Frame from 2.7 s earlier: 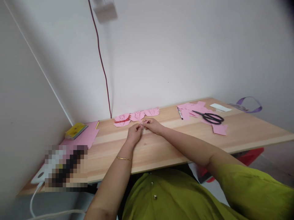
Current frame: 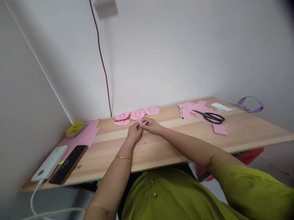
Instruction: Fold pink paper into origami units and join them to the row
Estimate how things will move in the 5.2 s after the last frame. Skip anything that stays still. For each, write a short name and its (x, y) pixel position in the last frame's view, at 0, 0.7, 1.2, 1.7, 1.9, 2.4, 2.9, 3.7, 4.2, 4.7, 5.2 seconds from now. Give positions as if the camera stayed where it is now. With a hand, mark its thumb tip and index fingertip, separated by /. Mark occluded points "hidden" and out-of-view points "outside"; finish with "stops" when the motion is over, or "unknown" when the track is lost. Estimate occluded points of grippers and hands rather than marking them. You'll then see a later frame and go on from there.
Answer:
left hand: (141, 128)/(141, 129) (142, 127)/(141, 130) (142, 127)/(142, 128) (142, 127)/(142, 129) (143, 127)/(141, 130) (142, 126)/(142, 127) (141, 124)/(141, 123) (138, 122)/(137, 125) (143, 123)/(141, 122) (140, 123)/(139, 125) (140, 123)/(138, 126)

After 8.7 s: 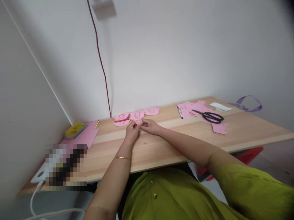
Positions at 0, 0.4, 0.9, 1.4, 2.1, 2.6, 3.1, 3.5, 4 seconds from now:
right hand: (140, 127)/(142, 127) (140, 127)/(143, 127) (140, 125)/(142, 126) (141, 123)/(143, 125) (140, 124)/(141, 124) (140, 124)/(140, 123) (140, 124)/(140, 123) (141, 123)/(142, 120) (141, 123)/(141, 123)

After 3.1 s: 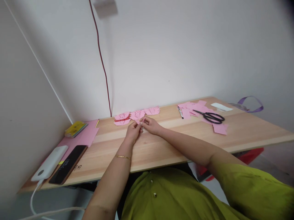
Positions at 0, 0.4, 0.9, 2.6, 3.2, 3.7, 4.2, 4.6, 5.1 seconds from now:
small folded pink paper: (140, 121) (140, 121) (140, 121) (141, 120) (142, 121) (143, 122) (142, 122) (136, 117) (137, 116)

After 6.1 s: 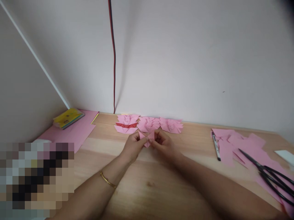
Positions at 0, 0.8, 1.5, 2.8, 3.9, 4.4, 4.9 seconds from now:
small folded pink paper: (147, 139) (146, 140) (146, 142) (147, 141) (147, 146) stops
left hand: (150, 138)/(148, 139) (149, 137)/(147, 139) (149, 138)/(146, 141) (147, 137)/(145, 140) (152, 145)/(152, 148) (151, 143)/(149, 146) (152, 144)/(149, 146)
right hand: (150, 140)/(152, 141) (152, 140)/(150, 142) (152, 139)/(153, 145) (150, 145)/(149, 139) stops

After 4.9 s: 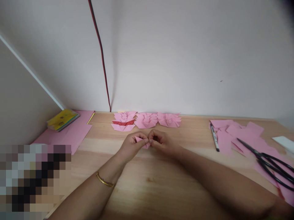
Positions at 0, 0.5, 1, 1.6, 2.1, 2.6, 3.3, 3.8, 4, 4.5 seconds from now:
right hand: (148, 141)/(152, 143) (150, 144)/(152, 147) (148, 143)/(152, 145) (148, 140)/(150, 143) (148, 144)/(147, 137) (149, 145)/(148, 138) (150, 141)/(149, 141) (149, 138)/(151, 141) (149, 138)/(151, 141) (150, 136)/(152, 138)

